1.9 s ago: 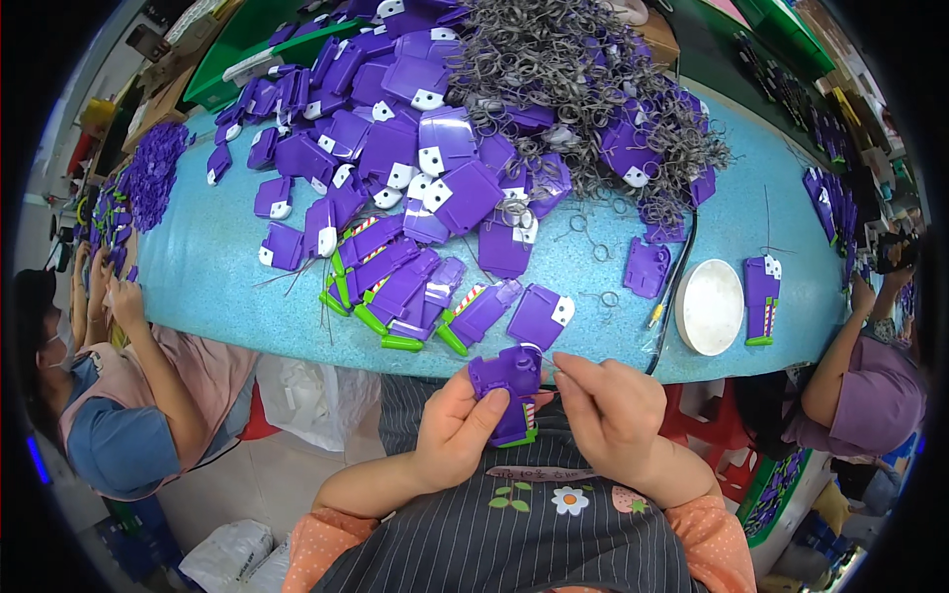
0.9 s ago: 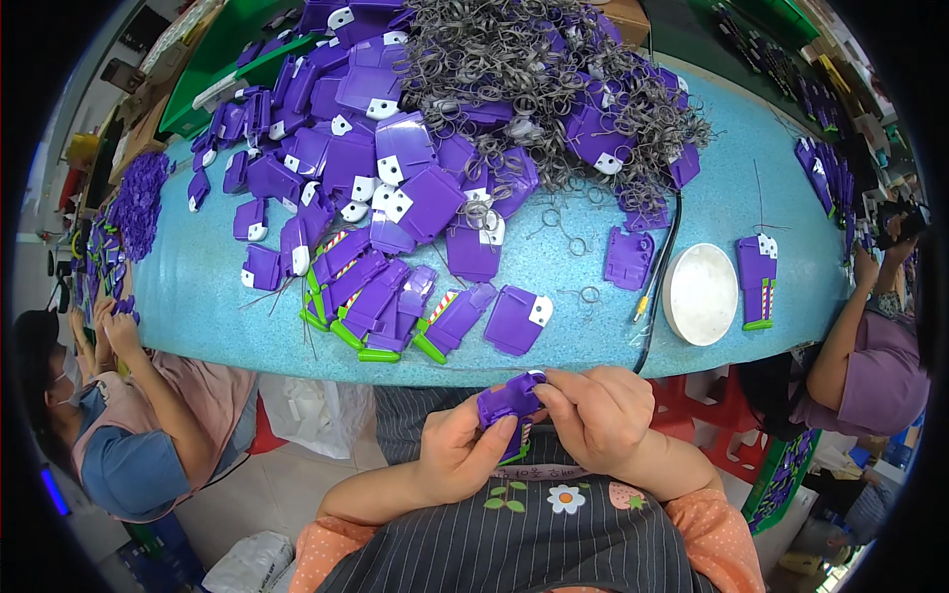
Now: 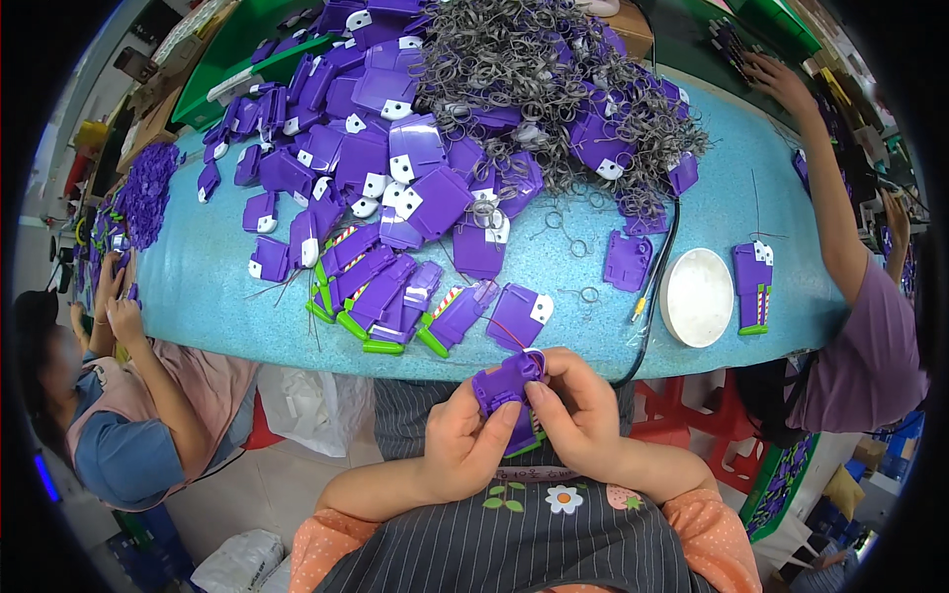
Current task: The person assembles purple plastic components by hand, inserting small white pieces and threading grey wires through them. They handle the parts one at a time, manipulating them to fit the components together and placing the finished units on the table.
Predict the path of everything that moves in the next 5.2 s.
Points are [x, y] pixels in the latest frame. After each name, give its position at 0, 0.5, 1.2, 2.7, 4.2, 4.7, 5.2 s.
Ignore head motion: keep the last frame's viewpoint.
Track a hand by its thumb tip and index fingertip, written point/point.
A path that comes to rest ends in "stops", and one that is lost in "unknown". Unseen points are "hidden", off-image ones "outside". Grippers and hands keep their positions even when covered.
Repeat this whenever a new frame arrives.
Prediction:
purple wing piece with green tip and wire: [522, 430] [527, 439] [530, 443] [524, 433] [518, 477] [529, 470] [530, 460]
purple housing half with round socket: [507, 381] [506, 386] [522, 391] [518, 406] hidden [529, 423] [526, 413]
purple cover with white corner: [519, 317] [519, 317] [519, 317] [519, 317] [530, 417] [536, 435] [530, 426]
grey coiled wire spring: [589, 295] [590, 294] [716, 322] hidden hidden hidden hidden
left hand: [513, 408]/[516, 370] [504, 409]/[517, 368] [521, 415]/[535, 376] [516, 427]/[517, 391] [532, 444]/[543, 406] [532, 453]/[534, 421] [525, 437]/[531, 417]
right hand: [529, 391]/[525, 370] [590, 308]/[610, 303] [725, 338]/[729, 346] [544, 402]/[551, 399] [546, 413]/[539, 380] [554, 437]/[569, 416] [548, 434]/[563, 418]

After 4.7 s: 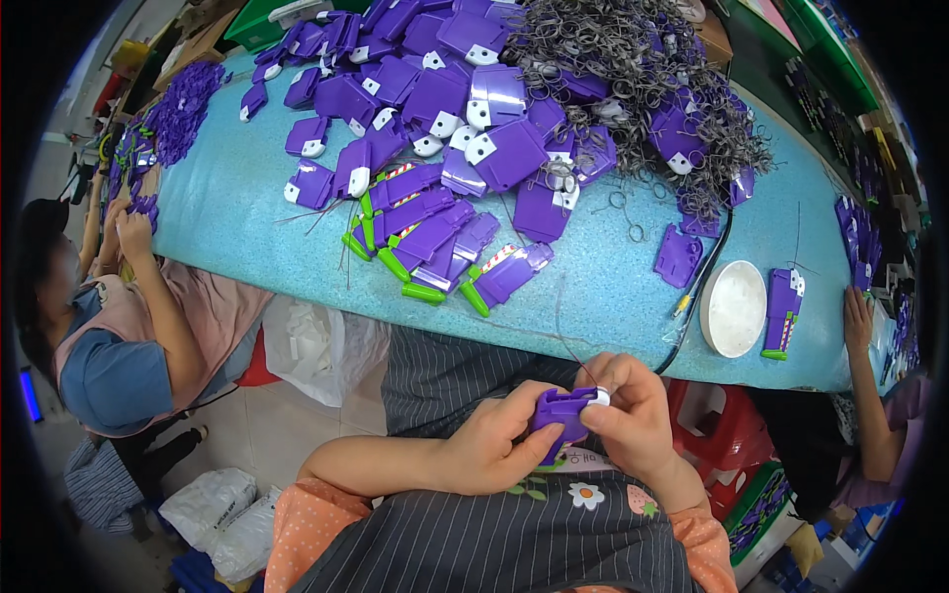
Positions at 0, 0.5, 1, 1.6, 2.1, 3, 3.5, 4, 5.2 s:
purple wing piece with green tip and wire: [552, 449] [556, 439] [586, 391] [565, 391] [568, 417] [554, 392] [539, 428] [529, 395] [538, 414]
purple housing half with round socket: [560, 400] [561, 389] hidden hidden [545, 407] hidden hidden [536, 327] [541, 352]
purple cover with white corner: [566, 414] [564, 403] [548, 357] [542, 368] [548, 416] [541, 345] [570, 368] [614, 315] [615, 313]
grey coiled wire spring: hidden hidden hidden hidden hidden hidden hidden [556, 308] [560, 337]
left hand: [557, 432]/[565, 400] [555, 414]/[563, 394] [553, 376]/[557, 339] [539, 380]/[547, 353] [561, 423]/[558, 400] [534, 361]/[551, 326] [544, 407]/[581, 356] [536, 360]/[549, 316] [536, 392]/[551, 344]
right hand: [585, 418]/[602, 399] [580, 415]/[597, 400] [586, 409]/[603, 383] [563, 401]/[570, 389] [565, 424]/[580, 412] [547, 417]/[584, 355] [575, 406]/[588, 329] [615, 357]/[635, 297] [553, 425]/[566, 367]

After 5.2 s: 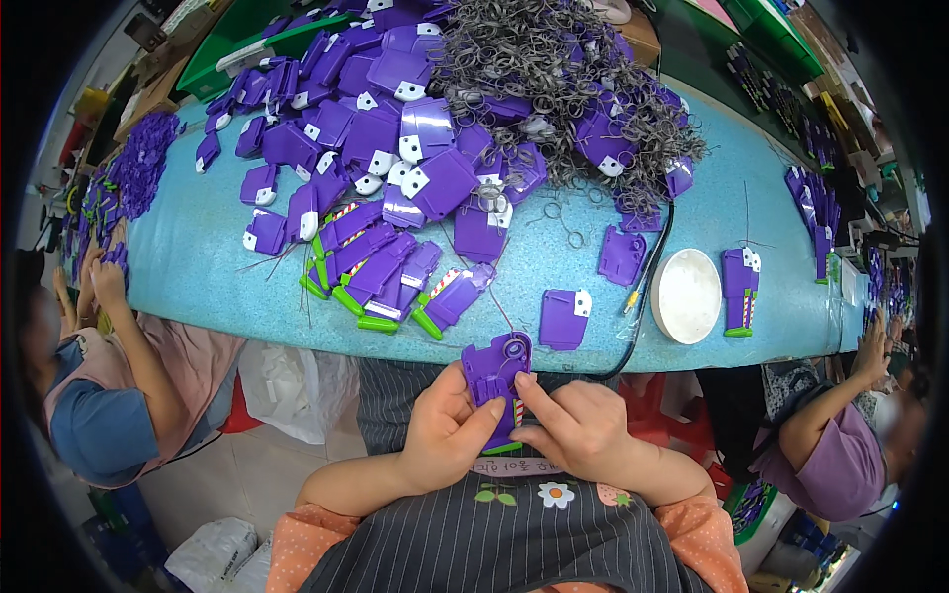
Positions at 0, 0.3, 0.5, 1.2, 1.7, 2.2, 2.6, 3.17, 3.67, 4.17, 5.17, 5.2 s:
purple wing piece with green tip and wire: [503, 424] [506, 436] [505, 448] [520, 465] [511, 453] [506, 444] [537, 406] [548, 407] [767, 330] [741, 312] stops
purple housing half with round socket: [497, 365] [500, 375] [500, 388] hidden hidden hidden hidden hidden hidden hidden hidden hidden
purple cover with white corner: [564, 319] [564, 319] [564, 319] [532, 412] [529, 395] [512, 410] [508, 378] [524, 375] [799, 298] [743, 272] stops
grey coiled wire spring: [513, 348] [517, 359] [516, 370] hidden hidden hidden hidden hidden hidden hidden hidden hidden
purple wing piece with green tip and wire: [452, 299] [452, 299] [452, 299] [452, 299] [452, 299] [452, 299] [452, 299] [452, 299] [452, 299] [453, 312] [454, 337] [453, 348]
purple cover with white corner: hidden hidden hidden hidden hidden hidden hidden hidden hidden [530, 400] [546, 311] [546, 311]
left hand: [497, 403]/[505, 356] [501, 411]/[510, 365] [505, 423]/[514, 378] [526, 447]/[545, 401] [517, 417]/[530, 393] [498, 426]/[504, 398] [501, 387]/[509, 363] [521, 386]/[525, 362] [443, 229]/[433, 163] [500, 384]/[515, 360] [385, 322]/[397, 291] [385, 323]/[395, 292]
right hand: [521, 432]/[522, 376] [522, 462]/[512, 390] [581, 353]/[601, 286] [547, 409]/[538, 382] [546, 402]/[546, 366] [538, 419]/[546, 413] [547, 425]/[575, 346] [545, 408]/[545, 402] [783, 315]/[794, 300] [699, 344]/[713, 297] [491, 344]/[472, 306] [495, 351]/[477, 317]

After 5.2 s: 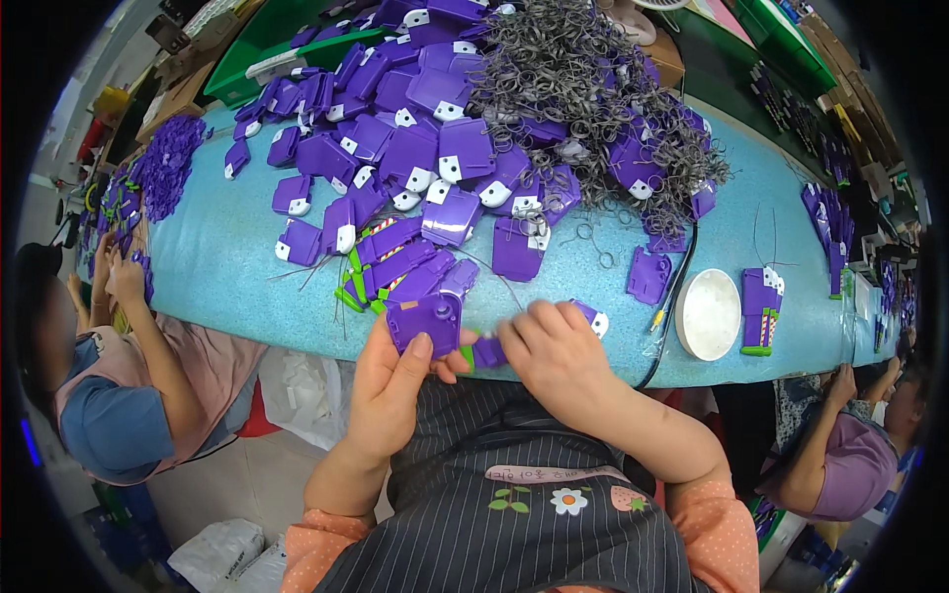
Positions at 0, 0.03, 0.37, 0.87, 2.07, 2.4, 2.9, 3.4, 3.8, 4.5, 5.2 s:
purple wing piece with green tip and wire: [486, 353] [485, 363] [502, 396] [526, 442] [536, 425] [537, 424] [539, 423] [541, 422] [528, 423] [535, 442] [570, 443]
purple housing half with round socket: [424, 325] [426, 327] [528, 365] [537, 408] [529, 392] [537, 400] [520, 362] [526, 364] [506, 368] [525, 387] [578, 387]
grey coiled wire spring: hidden hidden hidden hidden hidden hidden hidden hidden hidden [719, 324] [608, 391]
left hand: [423, 338]/[433, 308] [423, 339]/[431, 309] [527, 381]/[532, 354] [533, 417]/[542, 402] [524, 408]/[531, 386] [537, 411]/[544, 391] [522, 384]/[515, 360] [525, 387]/[530, 350] [504, 394]/[515, 357] [522, 410]/[537, 378] [570, 420]/[589, 378]
right hand: [521, 359]/[504, 323] [525, 367]/[508, 333] [541, 394]/[544, 368] [581, 324]/[557, 316] [559, 386]/[571, 384] [553, 363]/[553, 363] [541, 375]/[535, 351] [542, 377]/[540, 357] [616, 280]/[615, 260] [725, 331]/[733, 337] [622, 397]/[620, 395]

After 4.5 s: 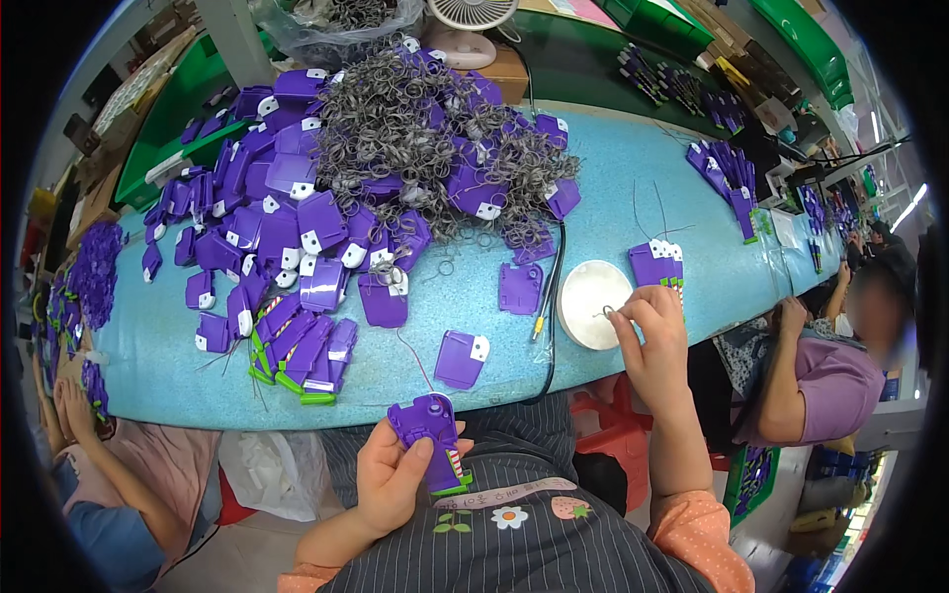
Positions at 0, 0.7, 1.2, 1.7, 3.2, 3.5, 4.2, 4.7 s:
purple wing piece with green tip and wire: [445, 468] [460, 462] [494, 481] [448, 491] [471, 453] [465, 433] [628, 363] [663, 290]
purple housing half with round socket: [423, 421] [466, 411] [502, 463] [447, 442] hidden hidden hidden hidden
purple cover with white corner: [461, 359] [461, 359] [461, 359] [498, 419] [459, 431] [441, 415] [640, 317] [652, 261]
grey coiled wire spring: [608, 313] [496, 407] [475, 417] [458, 425] hidden hidden hidden hidden
left hand: [424, 442]/[433, 411] [466, 442]/[477, 400] [491, 485]/[507, 459] [455, 474]/[456, 431] [455, 437]/[454, 418] [445, 423]/[448, 408] [352, 322]/[349, 256] [296, 330]/[292, 292]
right hand: [616, 317]/[627, 320] [512, 410]/[510, 408] [524, 444]/[531, 432] [503, 420]/[503, 398] [488, 439]/[495, 416] [482, 451]/[485, 443] [640, 347]/[648, 321] [650, 280]/[675, 260]

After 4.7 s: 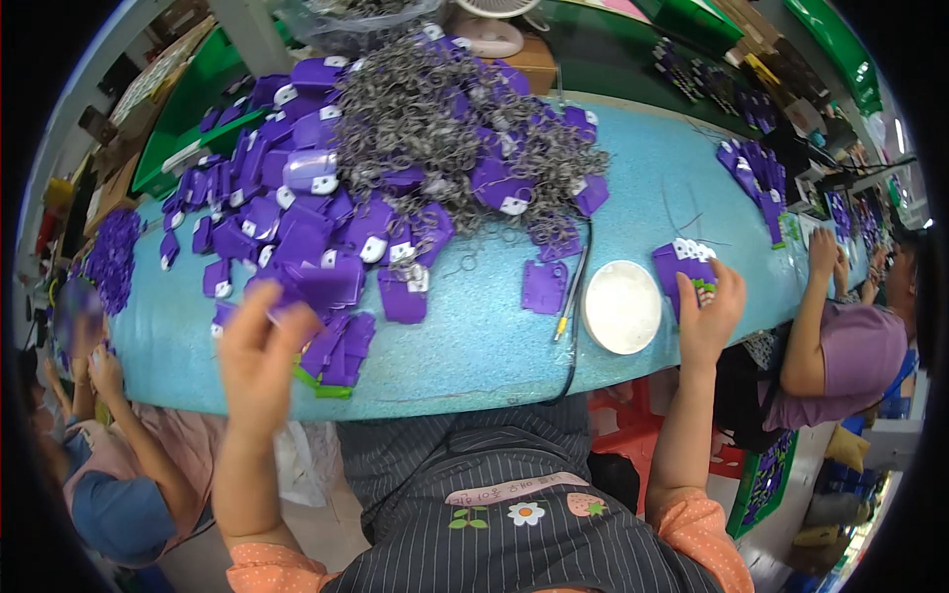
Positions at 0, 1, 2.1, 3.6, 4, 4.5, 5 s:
purple wing piece with green tip and wire: hidden hidden [416, 462] [448, 468] [454, 473] [451, 470] [443, 454]
purple housing half with round socket: [279, 296] [278, 380] [407, 403] [437, 426] [441, 432] stops
left hand: [309, 326]/[305, 288] [274, 383]/[287, 363] [398, 418]/[416, 391] [439, 445]/[450, 415] [445, 451]/[455, 423] [447, 451]/[453, 421] [448, 448]/[447, 421]
right hand: [675, 281]/[701, 261] [418, 406]/[408, 335] [472, 433]/[451, 419] [469, 411]/[472, 403] [474, 419]/[481, 412] [470, 416]/[477, 412] [463, 423]/[473, 411]

